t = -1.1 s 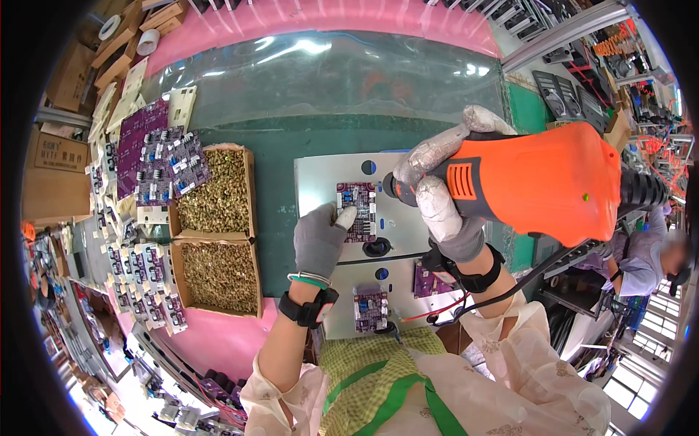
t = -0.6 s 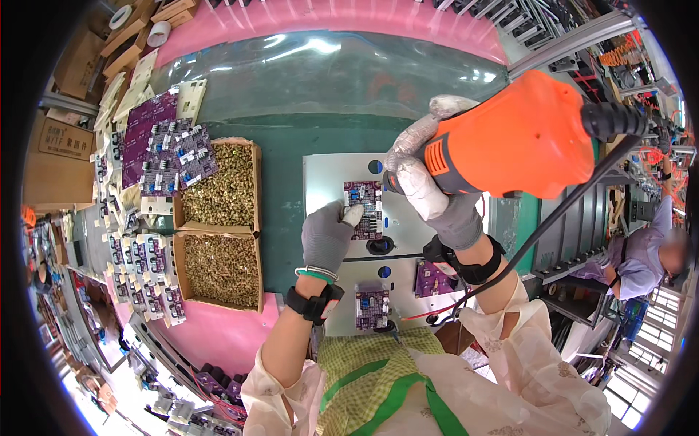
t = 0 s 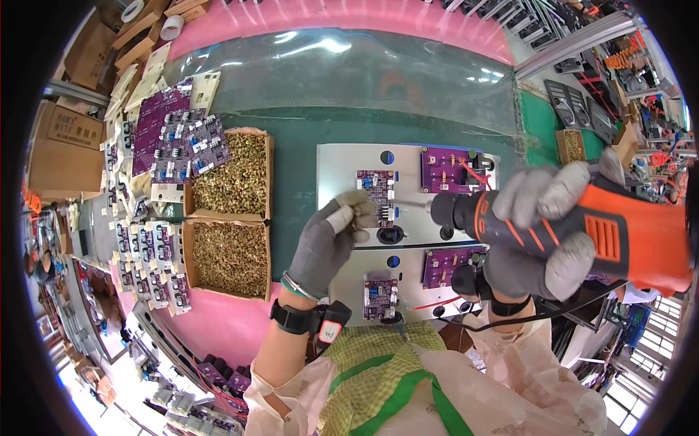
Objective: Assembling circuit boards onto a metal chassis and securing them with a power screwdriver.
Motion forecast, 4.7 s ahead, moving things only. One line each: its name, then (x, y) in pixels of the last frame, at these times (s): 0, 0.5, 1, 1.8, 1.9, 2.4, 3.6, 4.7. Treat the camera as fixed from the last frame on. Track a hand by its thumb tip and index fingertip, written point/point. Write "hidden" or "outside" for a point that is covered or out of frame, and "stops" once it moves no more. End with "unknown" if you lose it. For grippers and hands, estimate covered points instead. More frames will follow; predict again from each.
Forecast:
orange and black power screwdriver: (579, 227) (557, 298) (553, 336) (548, 352) (547, 358) (541, 362) (478, 300) (536, 326)
left hand: (350, 202)/(359, 196) (377, 225)/(394, 220) (376, 239)/(391, 246) (375, 251)/(387, 251) (372, 252)/(385, 257) (366, 252)/(377, 281) (307, 247)/(322, 234) (361, 248)/(381, 258)
right hand: (575, 265)/(576, 166) (551, 351)/(542, 285) (544, 396)/(551, 321) (547, 403)/(568, 318) (527, 416)/(548, 339) (524, 407)/(573, 320) (451, 309)/(487, 205) (498, 350)/(564, 234)

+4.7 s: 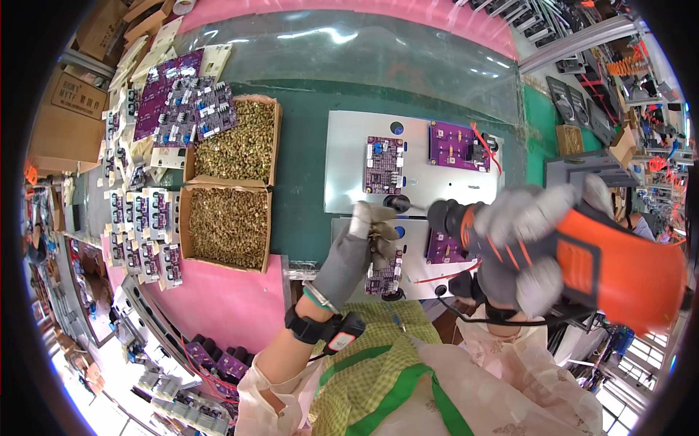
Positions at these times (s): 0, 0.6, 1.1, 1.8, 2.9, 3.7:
orange and black power screwdriver: (568, 251) (525, 199) (575, 251) (594, 271) (456, 60) (550, 227)
left hand: (371, 208)/(389, 223) (340, 218)/(349, 220) (362, 215)/(373, 221) (380, 200)/(392, 227) (332, 171)/(331, 187) (246, 225)/(232, 211)
right hand: (532, 282)/(581, 161) (446, 195)/(488, 137) (566, 287)/(607, 173) (565, 335)/(626, 186) (382, 85)/(404, 45) (541, 234)/(544, 230)

